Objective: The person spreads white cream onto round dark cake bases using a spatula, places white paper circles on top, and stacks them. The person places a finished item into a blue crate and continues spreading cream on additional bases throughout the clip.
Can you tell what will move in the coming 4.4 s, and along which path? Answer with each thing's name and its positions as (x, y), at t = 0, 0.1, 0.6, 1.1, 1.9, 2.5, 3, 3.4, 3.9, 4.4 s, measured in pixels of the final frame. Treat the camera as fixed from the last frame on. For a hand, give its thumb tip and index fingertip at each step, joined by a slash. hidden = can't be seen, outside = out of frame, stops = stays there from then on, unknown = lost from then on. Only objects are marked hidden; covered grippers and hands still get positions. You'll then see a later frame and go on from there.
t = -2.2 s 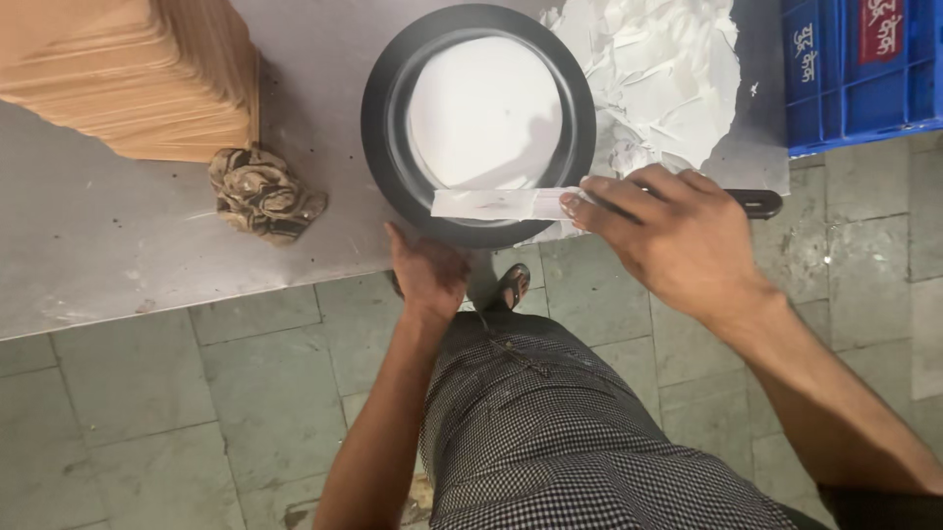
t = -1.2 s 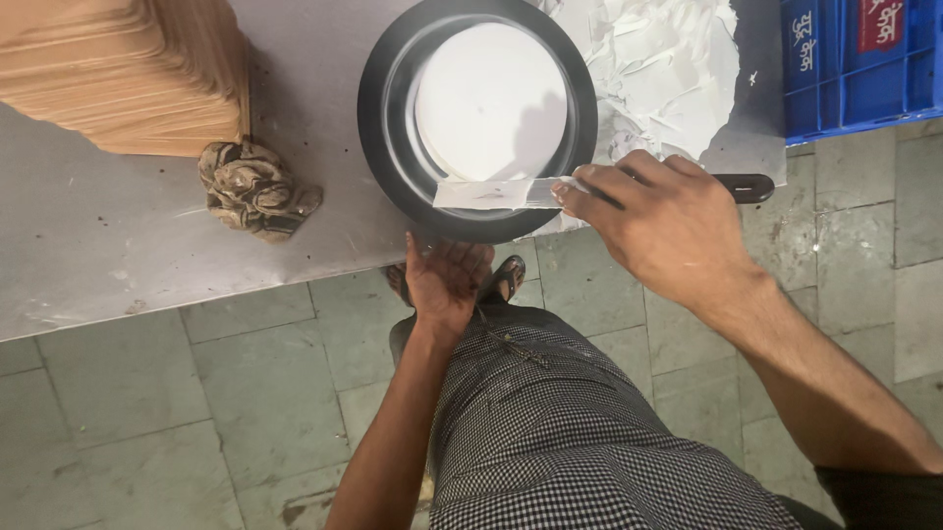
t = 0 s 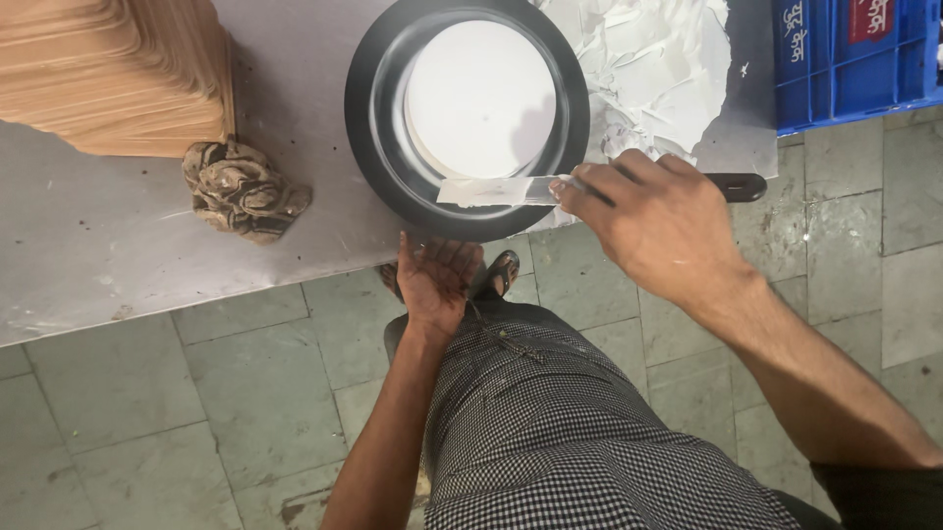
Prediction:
black-handled icing spatula: (586, 190) (588, 190) (598, 196) (621, 208) (637, 248) (572, 169) (574, 208) (596, 232) (610, 264) (578, 237)
left hand: (400, 236)/(448, 229) (400, 235)/(448, 231) (403, 236)/(449, 232) (405, 243)/(449, 237) (394, 240)/(439, 235) (382, 144)/(398, 157) (466, 270)/(463, 253) (480, 269)/(468, 256) (533, 215)/(515, 211) (271, 194)/(286, 173)
right hand: (589, 206)/(575, 189) (590, 207)/(576, 190) (603, 211)/(584, 195) (636, 219)/(611, 204) (624, 284)/(637, 261) (579, 219)/(587, 176) (591, 257)/(594, 214) (598, 264)/(605, 235) (633, 294)/(628, 275) (602, 265)/(595, 244)

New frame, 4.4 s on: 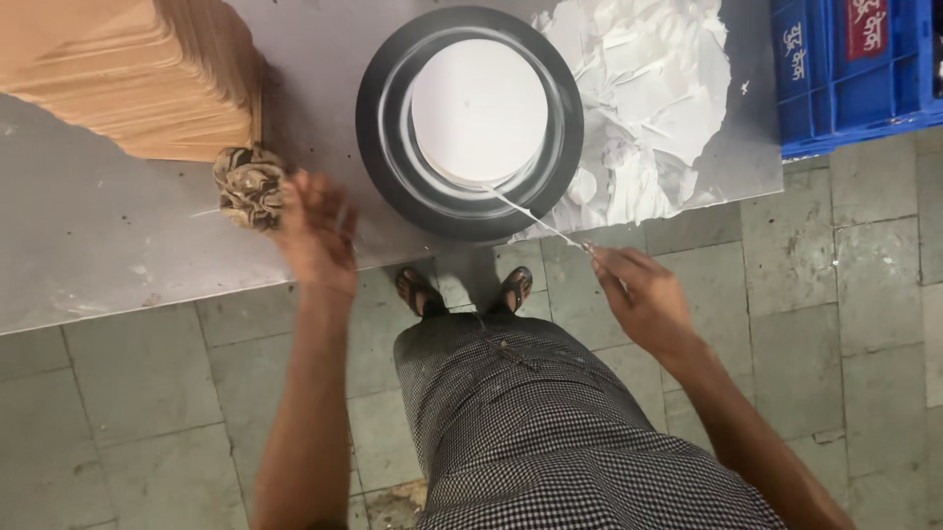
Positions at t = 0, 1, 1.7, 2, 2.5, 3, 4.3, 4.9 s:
black-handled icing spatula: (575, 243) (602, 240) (678, 236) (676, 205) (693, 196) (673, 161) (460, 251) (389, 289)
white frosted round cake: (477, 112) (477, 112) (477, 112) (477, 112) (477, 112) (477, 112) (391, 205) (301, 256)
red cake board with brown back: (52, 12) (52, 12) (52, 12) (52, 12) (52, 12) outside (361, 267) (307, 279)
left hand: (289, 196)/(305, 180) (423, 219)/(424, 214) (442, 225)/(435, 225) (475, 242)/(466, 238) (301, 191)/(260, 164) (54, 106)/(62, 83) (284, 255)/(338, 221) (198, 306)/(262, 246)
right hand: (598, 270)/(592, 250) (614, 260)/(599, 270) (681, 268)/(665, 266) (678, 237)/(666, 226) (694, 236)/(690, 211) (681, 203)/(687, 169) (480, 274)/(473, 243) (411, 306)/(407, 283)

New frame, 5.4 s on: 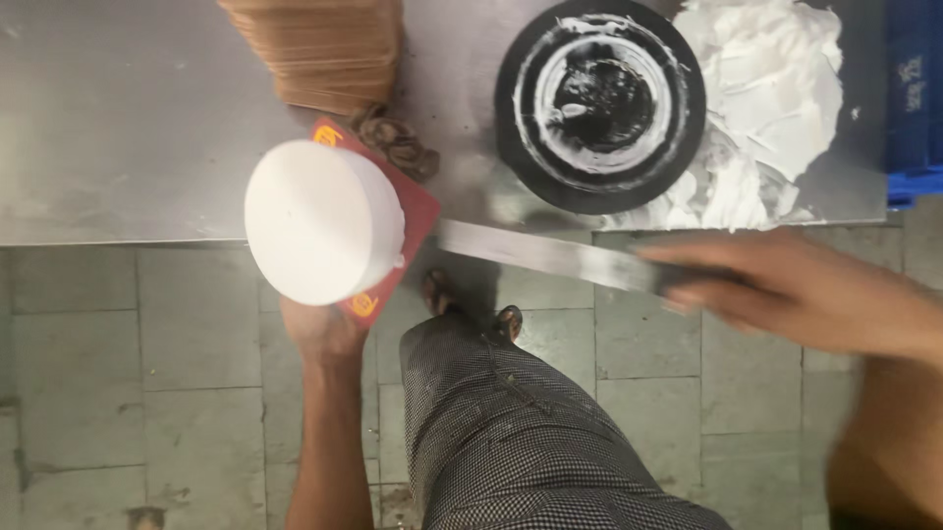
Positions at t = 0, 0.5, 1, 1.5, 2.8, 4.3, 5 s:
black-handled icing spatula: (604, 265) (386, 249) (380, 225) (623, 289) outside (876, 385) (889, 371)
white frosted round cake: (323, 222) (208, 207) outside hidden hidden hidden hidden
red cake board with brown back: (361, 221) (235, 202) outside hidden hidden hidden hidden
left hand: (301, 249)/(321, 210) (166, 208)/(200, 180) outside (430, 208)/(437, 205) (634, 307)/(628, 299) outside outside
right hand: (690, 304)/(646, 264) (408, 252)/(405, 254) (395, 248)/(405, 245) (634, 331)/(621, 319) outside (863, 390)/(856, 393) (876, 386)/(867, 388)

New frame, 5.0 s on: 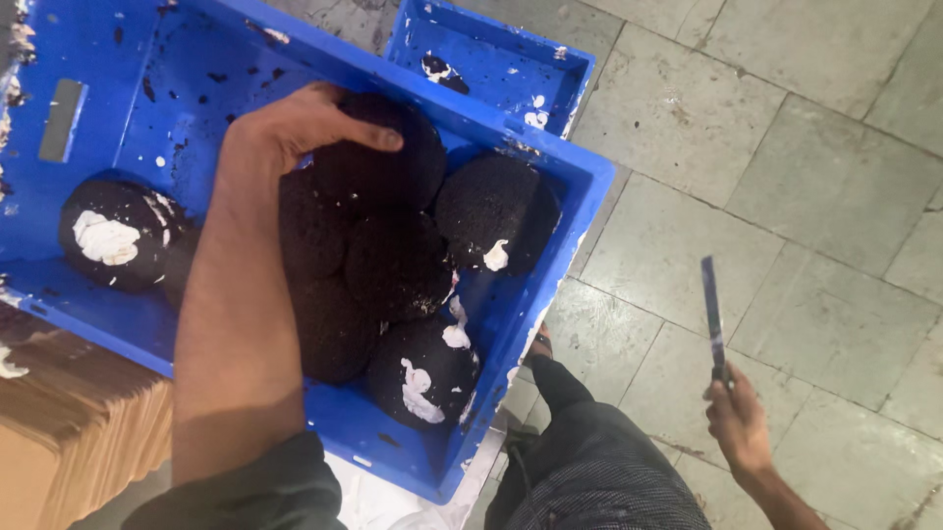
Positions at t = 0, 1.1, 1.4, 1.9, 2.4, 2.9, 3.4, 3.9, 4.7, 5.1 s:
black-handled icing spatula: (716, 336) (651, 411) outside outside outside outside outside outside outside outside
dark round chocolate cake base: (379, 155) outside outside outside outside outside outside outside outside outside
left hand: (392, 147)/(384, 90) outside outside outside outside outside outside outside outside outside
right hand: (714, 388)/(720, 366) (607, 452)/(620, 436) outside outside outside outside outside outside outside outside

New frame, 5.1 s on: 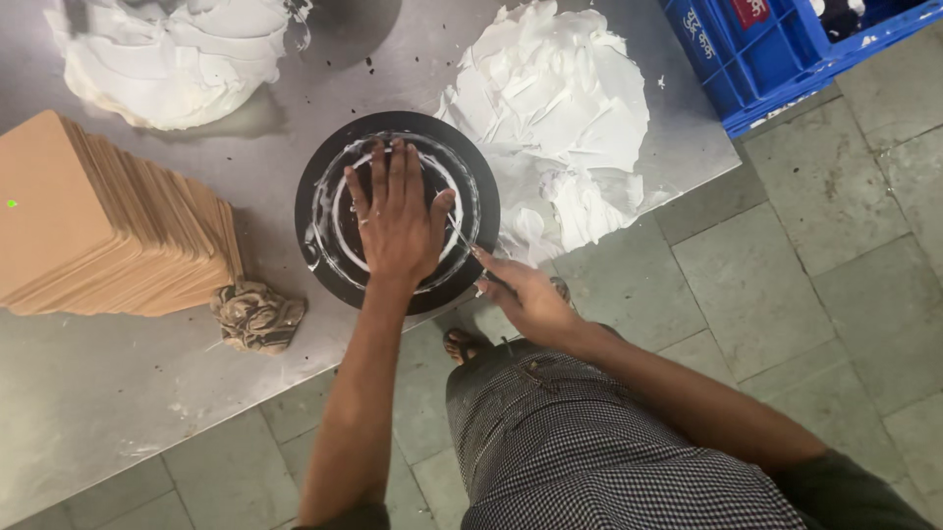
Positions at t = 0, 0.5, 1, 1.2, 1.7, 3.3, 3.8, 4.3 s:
black-handled icing spatula: (469, 244) (481, 205) (505, 206) (458, 214) (460, 229) (846, 87) (914, 29) (762, 340)
left hand: (447, 189)/(407, 148) (324, 223)/(300, 197) (310, 218)/(285, 192) (337, 203)/(310, 183) (339, 206)/(307, 194) (644, 171)/(651, 181) (426, 388)/(425, 390) (265, 366)/(222, 368)
right hand: (487, 284)/(480, 247) (499, 250)/(496, 211) (514, 247)/(510, 207) (487, 272)/(479, 231) (488, 285)/(480, 237) (845, 162)/(825, 142) (869, 106)/(905, 55) (759, 345)/(742, 338)

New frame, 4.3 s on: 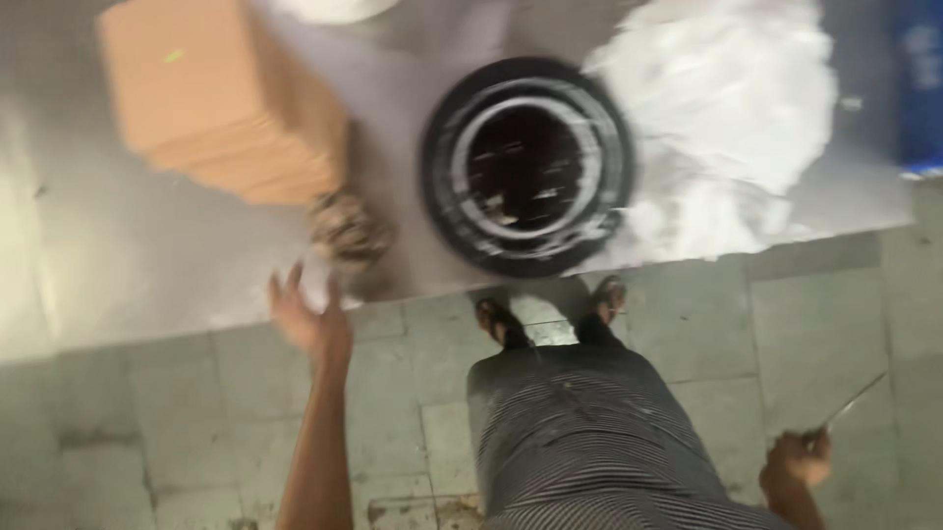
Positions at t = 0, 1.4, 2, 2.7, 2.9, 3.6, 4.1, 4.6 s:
black-handled icing spatula: (840, 412) (641, 254) (745, 255) (560, 180) (628, 168) (757, 148) (733, 127) (786, 206)
black cake turntable: (526, 168) (526, 168) (520, 168) (518, 168) (518, 168) (506, 174) stops
left hand: (336, 278)/(299, 268) (401, 245)/(359, 213) (457, 129)/(450, 100) (372, 196)/(372, 159) (405, 236)/(387, 221) (480, 286)/(479, 287) (485, 281)/(483, 282) (474, 274)/(474, 276)
right hand: (835, 416)/(814, 402) (648, 298)/(662, 263) (751, 303)/(753, 263) (617, 228)/(600, 181) (701, 230)/(678, 182) (754, 171)/(765, 145) (734, 154)/(742, 130) (777, 243)/(791, 224)

